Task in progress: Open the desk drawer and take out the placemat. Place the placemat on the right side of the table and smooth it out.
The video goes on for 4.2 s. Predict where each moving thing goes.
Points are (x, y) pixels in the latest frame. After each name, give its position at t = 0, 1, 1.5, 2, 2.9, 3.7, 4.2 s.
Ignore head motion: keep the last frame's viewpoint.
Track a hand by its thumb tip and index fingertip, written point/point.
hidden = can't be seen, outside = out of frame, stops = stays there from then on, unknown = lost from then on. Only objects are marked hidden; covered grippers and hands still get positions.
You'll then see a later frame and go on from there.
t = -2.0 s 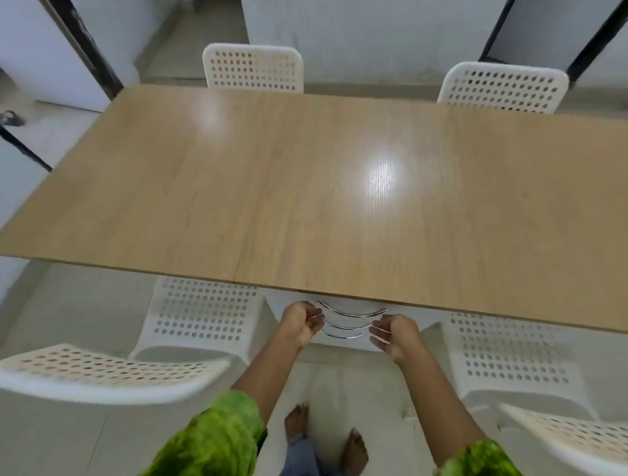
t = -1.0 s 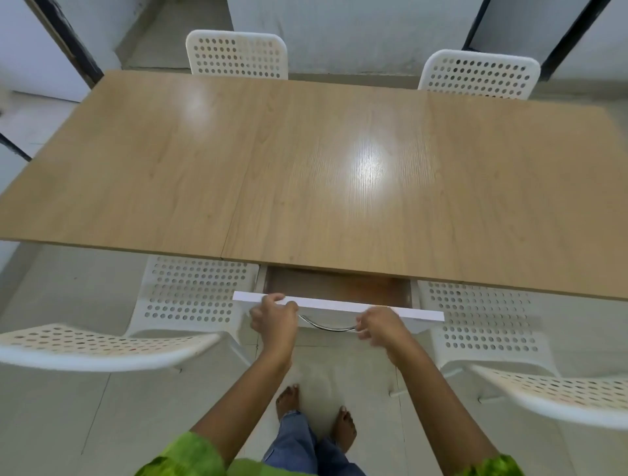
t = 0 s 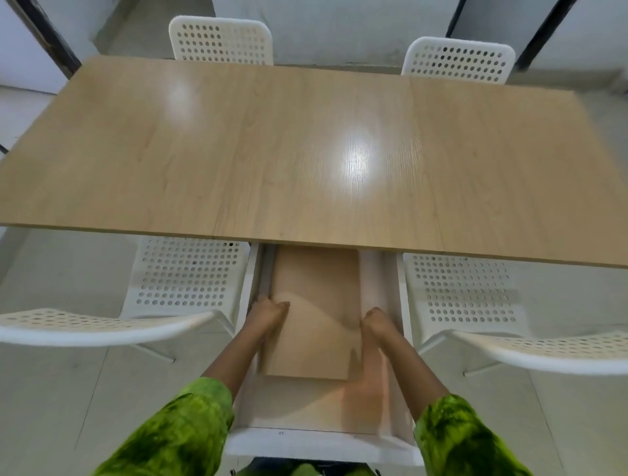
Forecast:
tan placemat: hidden hidden hidden hidden (309, 148) (307, 162) (312, 159)
stack of tan placemats: (314, 312) (337, 333) (387, 325) (344, 231) (310, 152) (307, 164) (312, 160)
left hand: (287, 300)/(264, 295) (296, 336)/(303, 339) (429, 294)/(363, 249) (355, 200)/(339, 168) (254, 191)/(245, 174) (247, 199)/(243, 192) (217, 196)/(233, 192)
right hand: (365, 326)/(365, 326) (381, 317)/(375, 306) (387, 266)/(388, 262) (327, 173)/(320, 173) (379, 64)/(369, 69) (331, 174)/(323, 175) (249, 210)/(264, 200)

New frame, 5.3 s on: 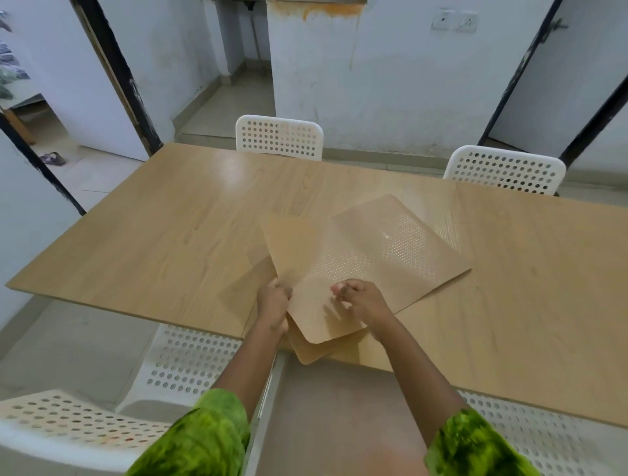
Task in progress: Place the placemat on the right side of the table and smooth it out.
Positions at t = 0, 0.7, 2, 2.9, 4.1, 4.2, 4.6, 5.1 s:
tan placemat: (358, 265) (354, 274) outside (607, 349) (593, 347) stops
left hand: (292, 294)/(298, 273) (266, 306)/(274, 296) (562, 340)/(533, 300) (539, 355)/(504, 318) (614, 312)/(576, 285) (595, 308)/(561, 280) (584, 303)/(539, 271) outside/(588, 343)
right hand: (334, 286)/(328, 292) (482, 292)/(480, 285) outside outside (611, 307)/(607, 287) outside outside outside

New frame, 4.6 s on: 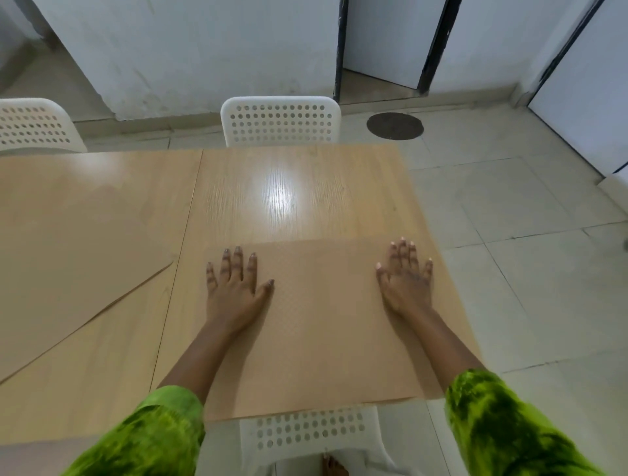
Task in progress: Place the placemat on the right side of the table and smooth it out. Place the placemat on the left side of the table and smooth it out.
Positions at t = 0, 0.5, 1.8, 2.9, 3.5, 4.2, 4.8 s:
tan placemat: (64, 270) (64, 270) (64, 270) (64, 270) (64, 270) (69, 293) (44, 282)
left hand: (272, 281)/(251, 249) (306, 350)/(293, 319) (141, 393)/(147, 369) outside outside outside outside
right hand: (382, 265)/(396, 242) (337, 340)/(352, 303) (260, 372)/(263, 339) outside outside outside outside

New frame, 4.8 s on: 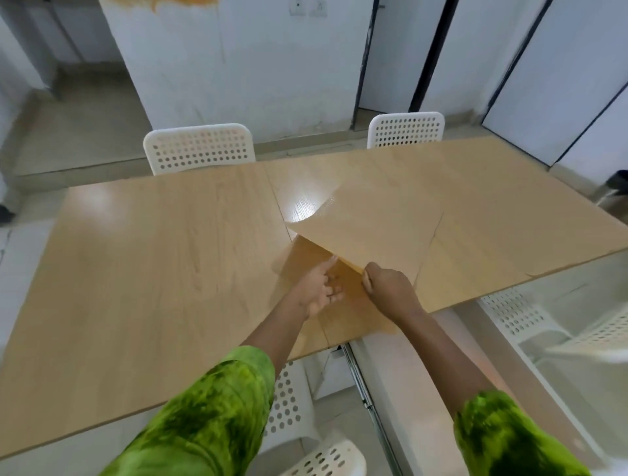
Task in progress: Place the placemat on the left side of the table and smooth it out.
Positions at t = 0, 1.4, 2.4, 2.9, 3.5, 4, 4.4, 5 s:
tan placemat: (373, 231) (160, 299) (154, 327) (156, 325) (154, 326) (147, 328) stops
left hand: (339, 257)/(336, 266) (2, 332)/(14, 308) (19, 395)/outside (23, 394)/outside (19, 397)/(5, 380) (66, 334)/(53, 313) (171, 273)/(164, 253) (119, 281)/(100, 265)
right hand: (367, 274)/(370, 280) (280, 285)/(279, 281) (274, 312)/(280, 301) (274, 313)/(277, 303) (277, 314)/(274, 304) (237, 292)/(234, 274) (179, 266)/(185, 248) (232, 252)/(248, 233)

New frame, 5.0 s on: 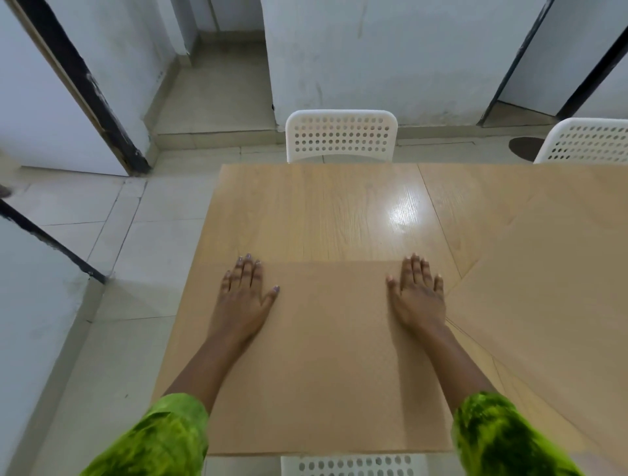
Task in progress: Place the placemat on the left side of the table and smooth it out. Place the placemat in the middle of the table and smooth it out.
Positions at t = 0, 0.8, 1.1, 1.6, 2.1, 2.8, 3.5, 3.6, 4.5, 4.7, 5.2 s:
tan placemat: (559, 309) (559, 309) (559, 309) (559, 309) (568, 309) (578, 307) (586, 300) (586, 296) (529, 285) (483, 295) (210, 375)
left hand: (277, 285)/(254, 259) (299, 366)/(284, 327) (293, 365)/(275, 326) (392, 352)/(372, 316) (533, 363)/(520, 356) (544, 361)/(521, 351) (570, 349)/(544, 341) (577, 338)/(528, 336) (533, 347)/(538, 326) (481, 399)/(472, 349) outside
right hand: (393, 276)/(411, 255) (392, 365)/(408, 326) (411, 366)/(427, 327) (493, 365)/(489, 337) (585, 408)/(584, 363) (604, 408)/(601, 397) (614, 396)/(604, 371) (624, 394)/(610, 364) outside outside (370, 385)/(383, 387)

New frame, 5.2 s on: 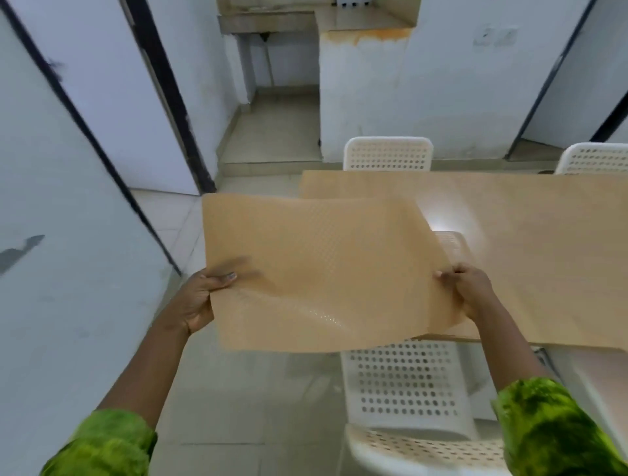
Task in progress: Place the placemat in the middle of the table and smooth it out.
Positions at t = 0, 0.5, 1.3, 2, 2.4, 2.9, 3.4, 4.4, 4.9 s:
tan placemat: (329, 273) (236, 233) (238, 155) (322, 129) (346, 117) (372, 123) (385, 147) (375, 160) (379, 162)
left hand: (239, 277)/(253, 266) (159, 237)/(163, 229) (203, 145)/(207, 141) (304, 115)/(311, 113) (346, 99)/(351, 99) (393, 110)/(401, 108) (436, 140)/(443, 145) (426, 181)/(446, 188) (426, 183)/(443, 193)
right hand: (434, 276)/(442, 275) (338, 236)/(339, 232) (305, 181)/(301, 175) (356, 171)/(354, 164) (355, 165)/(356, 158) (345, 175)/(344, 168) (331, 185)/(333, 192) (316, 177)/(311, 186) (315, 180)/(310, 189)

